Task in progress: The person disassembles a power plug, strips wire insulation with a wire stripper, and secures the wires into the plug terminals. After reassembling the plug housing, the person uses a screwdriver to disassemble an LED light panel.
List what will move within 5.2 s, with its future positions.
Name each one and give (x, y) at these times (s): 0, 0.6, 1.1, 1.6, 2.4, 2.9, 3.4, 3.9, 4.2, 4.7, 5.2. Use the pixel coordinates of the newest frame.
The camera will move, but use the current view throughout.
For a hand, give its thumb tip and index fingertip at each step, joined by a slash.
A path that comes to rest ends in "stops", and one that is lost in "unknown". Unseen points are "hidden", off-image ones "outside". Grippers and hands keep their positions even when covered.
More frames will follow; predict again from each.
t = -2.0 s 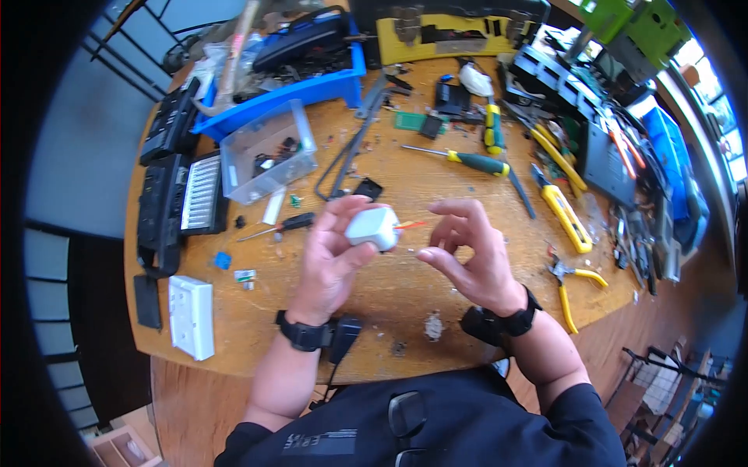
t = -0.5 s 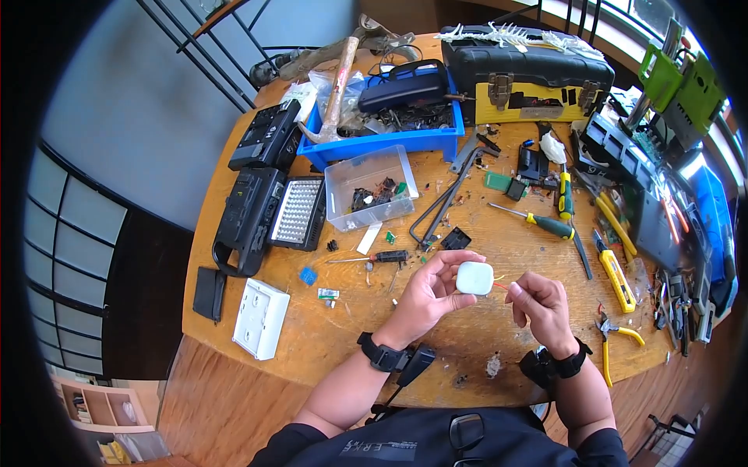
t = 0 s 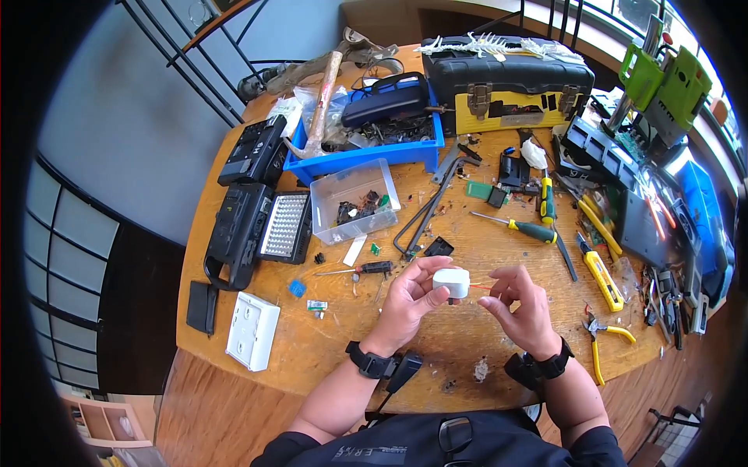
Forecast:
white power plug with short wires: (451, 283) (457, 289) (455, 285) (452, 282) (457, 283) (455, 297) (458, 300) (466, 297) (467, 297) (455, 286) (455, 287)
left hand: (448, 290)/(448, 261) (446, 290)/(455, 266) (439, 284)/(453, 266) (437, 278)/(449, 264) (454, 299)/(450, 258) (444, 316)/(446, 255) (450, 319)/(452, 257) (454, 307)/(458, 261) (456, 305)/(458, 263) (440, 291)/(445, 254) (444, 296)/(446, 257)
right hand: (484, 298)/(496, 279) (490, 298)/(500, 302) (492, 291)/(501, 290) (496, 298)/(496, 292) (497, 291)/(496, 305) (505, 292)/(500, 297) (487, 314)/(487, 310) (491, 314)/(493, 318) (492, 313)/(493, 322) (501, 293)/(494, 308) (488, 303)/(486, 304)

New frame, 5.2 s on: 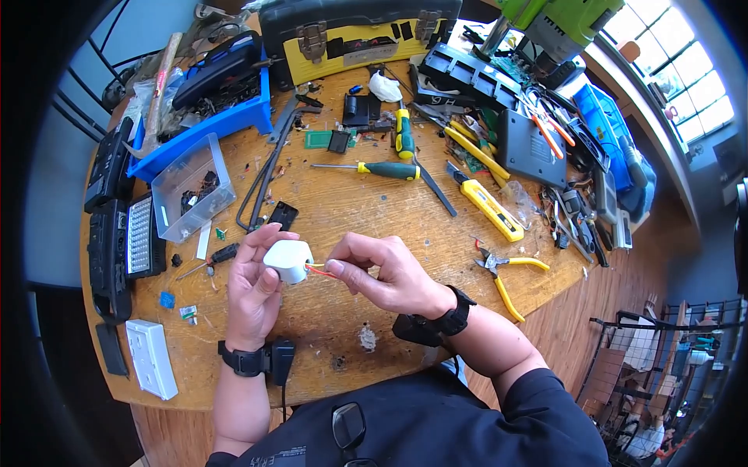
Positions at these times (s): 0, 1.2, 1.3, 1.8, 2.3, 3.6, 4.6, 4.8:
white power plug with short wires: (288, 260) (278, 262) (279, 263) (284, 264) (290, 265) (301, 273) (317, 277) (317, 278)
left hand: (270, 275)/(276, 225) (268, 289)/(254, 225) (272, 290)/(255, 227) (279, 292)/(260, 230) unknown
right hand: (333, 269)/(334, 270) (350, 256)/(335, 265) (351, 260)/(337, 267) (346, 260)/(345, 267) (348, 265)/(355, 268) (339, 262)/(342, 271) stops

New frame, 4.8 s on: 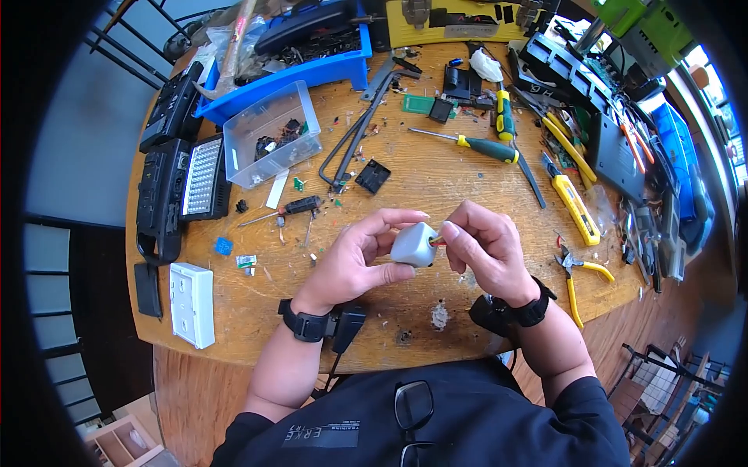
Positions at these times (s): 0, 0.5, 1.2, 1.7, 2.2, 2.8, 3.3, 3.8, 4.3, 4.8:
white power plug with short wires: (414, 245) (412, 241) (410, 236) (405, 230) (403, 226) (405, 217) (407, 214) (411, 206) (409, 203) (415, 199)
left hand: (414, 276)/(421, 216) (415, 262)/(421, 213) (411, 250)/(417, 210) (408, 240)/(414, 207) (408, 240)/(410, 206) (406, 239)/(402, 196) (403, 231)/(403, 195) (401, 229)/(404, 196) (396, 222)/(396, 194) (399, 228)/(397, 194)
right hand: (447, 229)/(447, 243) (444, 226)/(450, 234) (444, 227)/(448, 234) (440, 224)/(448, 229) (438, 223)/(444, 227) (438, 222)/(444, 223) (442, 212)/(448, 214) (447, 208)/(453, 215) (436, 217)/(448, 222) (447, 205)/(456, 217)

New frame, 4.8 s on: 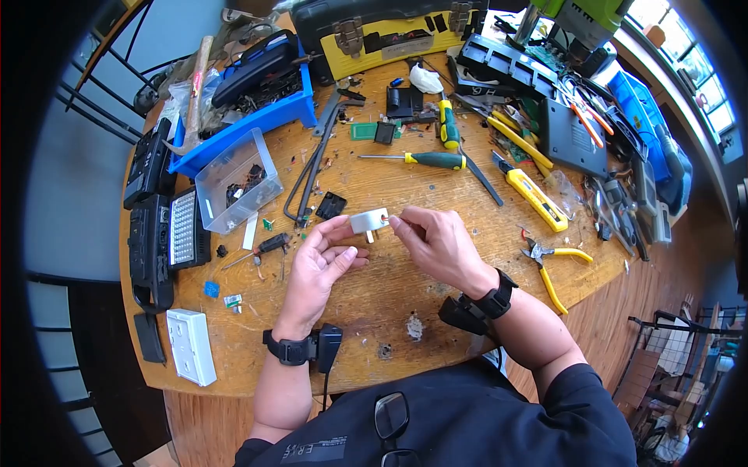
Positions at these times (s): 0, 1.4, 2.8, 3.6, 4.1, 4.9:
white power plug with short wires: (369, 222) (384, 200) stops
yellow and black utility knife: (534, 195) (520, 181) (364, 282) (363, 289) stops
left hand: (356, 251)/(351, 220) (337, 242)/(345, 226) (330, 290)/(356, 239) (325, 292)/(350, 253) (309, 289)/(334, 258) (296, 261)/(318, 244)
right hand: (395, 222)/(408, 232) (518, 181)/(532, 177) (361, 269)/(337, 292) (356, 297)/(355, 312) (358, 307)/(359, 307) (351, 293)/(357, 308)

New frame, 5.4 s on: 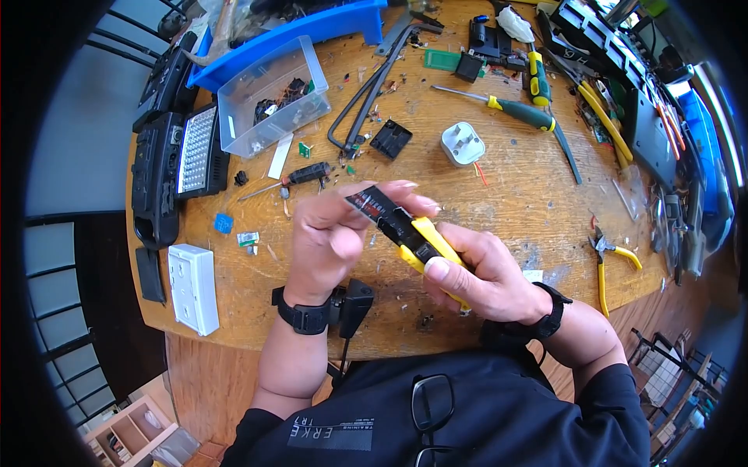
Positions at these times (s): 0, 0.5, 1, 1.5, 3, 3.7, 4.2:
yellow and black utility knife: (421, 245) (434, 251) (432, 256) (425, 265) (416, 252) (422, 254) (413, 250)
left hand: (348, 249)/(412, 194) (418, 284)/(438, 198) (412, 289)/(440, 203) (396, 288)/(433, 215) (392, 287)/(426, 209) (406, 291)/(440, 218) (377, 276)/(414, 202)
right hand: (423, 268)/(435, 278) (446, 257)/(418, 281) (446, 261)/(415, 278) (442, 274)/(396, 256) (434, 274)/(437, 269) (432, 272)/(426, 270) (441, 288)/(406, 224)

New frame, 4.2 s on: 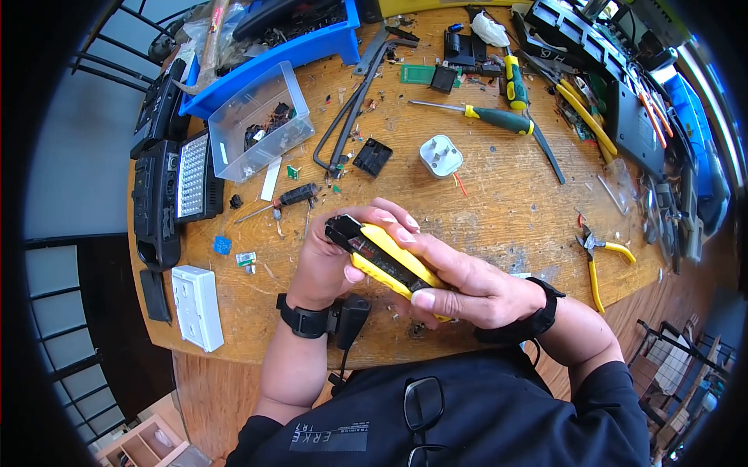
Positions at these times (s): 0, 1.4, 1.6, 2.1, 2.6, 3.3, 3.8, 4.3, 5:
yellow and black utility knife: (389, 264) (352, 244) (370, 241) (377, 256) (338, 234) (375, 241) (396, 233) (388, 227) (514, 127)
left hand: (355, 289)/(388, 219) (268, 247)/(309, 166) (297, 254)/(332, 175) (324, 279)/(364, 202) unknown
right hand: (418, 297)/(384, 239) (451, 274)/(384, 242) (435, 247)/(388, 250) (417, 300)/(382, 274) (440, 276)/(374, 246) (416, 277)/(411, 286) (430, 252)/(423, 264) (412, 265)/(415, 253) (522, 163)/(536, 137)

